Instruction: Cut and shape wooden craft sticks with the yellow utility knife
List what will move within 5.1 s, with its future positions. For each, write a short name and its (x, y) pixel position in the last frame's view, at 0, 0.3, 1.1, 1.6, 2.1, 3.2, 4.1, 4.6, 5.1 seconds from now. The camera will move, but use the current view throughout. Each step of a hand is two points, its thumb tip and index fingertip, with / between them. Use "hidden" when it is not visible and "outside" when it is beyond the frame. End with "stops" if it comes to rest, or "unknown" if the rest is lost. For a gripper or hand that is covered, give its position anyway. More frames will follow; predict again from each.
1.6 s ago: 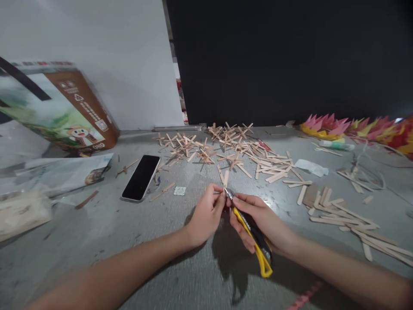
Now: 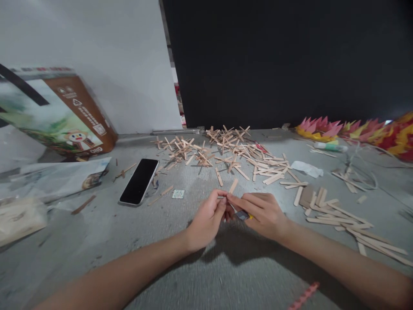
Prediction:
yellow and black utility knife: (247, 216) (256, 219) (251, 189) (253, 224) (252, 226) (247, 231) (245, 218) (243, 211) (246, 206)
wooden craft stick: (232, 189) (231, 189) (227, 188) stops
left hand: (228, 198)/(231, 201) (228, 197)/(229, 200) (225, 195)/(227, 203) (224, 196)/(227, 201) (222, 198)/(224, 202) stops
right hand: (247, 206)/(228, 198) (242, 207)/(232, 205) (241, 186)/(241, 183) (234, 201)/(239, 213) (233, 202)/(237, 213) (227, 200)/(229, 211) (230, 200)/(231, 208) (235, 202)/(230, 203) (241, 201)/(231, 195)

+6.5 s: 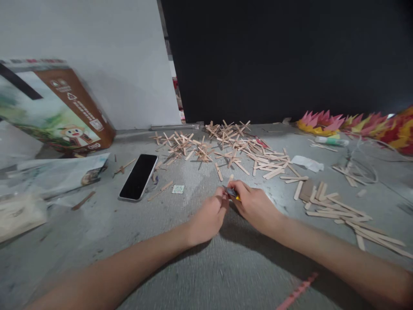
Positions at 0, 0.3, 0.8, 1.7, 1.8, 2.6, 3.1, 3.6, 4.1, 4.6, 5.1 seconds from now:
yellow and black utility knife: (237, 196) (236, 198) (239, 198) (249, 189) (248, 188) (249, 185) (251, 187) (253, 187) (250, 187) (254, 183) (248, 196)
wooden craft stick: (230, 183) (231, 182) (225, 180) (230, 184) (230, 183) (232, 183) (230, 182) (231, 182) (230, 182) (232, 190) (216, 183)
left hand: (227, 196)/(232, 201) (228, 198)/(232, 201) (226, 193)/(228, 198) (228, 195)/(228, 201) (228, 194)/(228, 200) (228, 194)/(228, 201) (229, 193)/(228, 201) (228, 193)/(228, 201) (229, 192)/(228, 200) (231, 194)/(231, 203) (227, 187)/(226, 189)
right hand: (234, 196)/(229, 191) (236, 197)/(230, 192) (237, 196)/(230, 191) (225, 188)/(231, 194) (226, 189)/(231, 193) (230, 185)/(235, 192) (230, 181)/(235, 187) (231, 180)/(236, 185) (229, 185)/(234, 189) (234, 178)/(237, 183) (228, 185)/(232, 192)

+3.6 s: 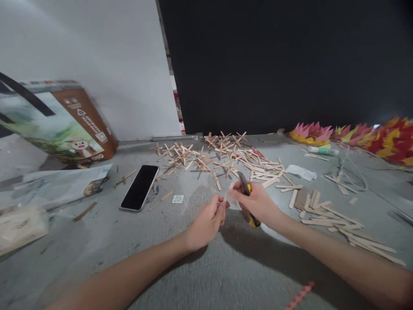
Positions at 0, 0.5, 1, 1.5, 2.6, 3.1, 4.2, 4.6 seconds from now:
yellow and black utility knife: (248, 196) (246, 196) (249, 193) (244, 205) (248, 197) (250, 202) (235, 210) (235, 211)
wooden craft stick: (228, 192) (228, 191) (230, 199) (215, 192) (228, 204) (233, 220) stops
left hand: (226, 202)/(226, 210) (226, 202)/(226, 210) (228, 203)/(229, 213) (225, 197)/(224, 198) (225, 202)/(228, 211) (227, 212)/(223, 210) stops
right hand: (229, 190)/(234, 195) (226, 194)/(231, 198) (231, 188)/(234, 193) (226, 195)/(229, 202) (235, 201)/(240, 201) (243, 209)/(247, 210) (240, 213)/(244, 211) (244, 211)/(244, 211)

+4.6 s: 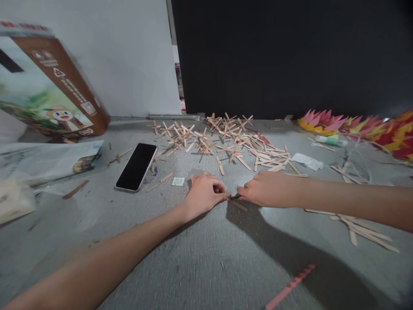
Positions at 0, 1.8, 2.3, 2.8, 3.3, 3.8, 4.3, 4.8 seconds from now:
yellow and black utility knife: (238, 195) (232, 199) (232, 198) (233, 198) (260, 173) (265, 182) (255, 196) (254, 197)
wooden craft stick: (236, 204) (232, 202) (229, 198) (232, 201) (234, 199) (236, 202) (225, 168) (229, 171)
left hand: (230, 196)/(224, 197) (229, 195)/(223, 197) (229, 194)/(223, 196) (231, 195)/(223, 197) (229, 191)/(223, 195) (220, 199)/(227, 203) (220, 177)/(223, 183) (224, 181)/(224, 186)
right hand: (248, 196)/(248, 196) (245, 202)/(244, 206) unknown

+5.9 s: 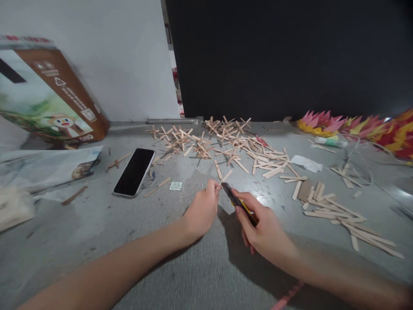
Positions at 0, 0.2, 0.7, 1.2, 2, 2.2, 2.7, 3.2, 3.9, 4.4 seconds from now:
yellow and black utility knife: (242, 208) (243, 205) (243, 205) (238, 213) (237, 214) (245, 196) (247, 211) (247, 202) (241, 197) (250, 199)
wooden craft stick: (225, 178) (224, 176) (225, 176) (224, 175) (221, 173) (222, 173) (239, 190) (239, 190) (236, 191) (217, 172)
left hand: (217, 189)/(219, 191) (218, 187)/(219, 190) (219, 186)/(220, 191) (220, 185)/(221, 191) (221, 184)/(222, 190) (221, 185)/(223, 189) (234, 215)/(238, 212) (235, 206)/(240, 206) (233, 201)/(232, 207) (220, 181)/(219, 187)
right hand: (236, 209)/(231, 194) (237, 206)/(231, 192) (237, 206)/(232, 190) (233, 213)/(229, 194) (233, 215)/(231, 193) (240, 203)/(236, 188) (249, 203)/(232, 199) (247, 201)/(237, 197) (240, 199)/(236, 197) (235, 198)/(243, 203)

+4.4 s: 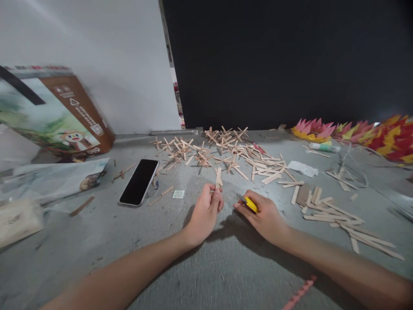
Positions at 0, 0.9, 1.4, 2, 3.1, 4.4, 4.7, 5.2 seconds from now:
yellow and black utility knife: (250, 204) (258, 199) (260, 195) (258, 201) (253, 205) (256, 234) (256, 237) (256, 239)
wooden craft stick: (218, 179) (237, 200) (235, 203) (234, 201) (228, 197) (229, 186) stops
left hand: (220, 188)/(220, 194) (235, 206)/(237, 209) (237, 205)/(237, 211) (235, 203)/(237, 208) (232, 194)/(229, 199) (228, 199)/(228, 210) stops
right hand: (236, 204)/(244, 209) (236, 204)/(242, 195) (241, 194)/(243, 197) (241, 198)/(240, 196) (238, 206)/(236, 203) (238, 213)/(243, 224) stops

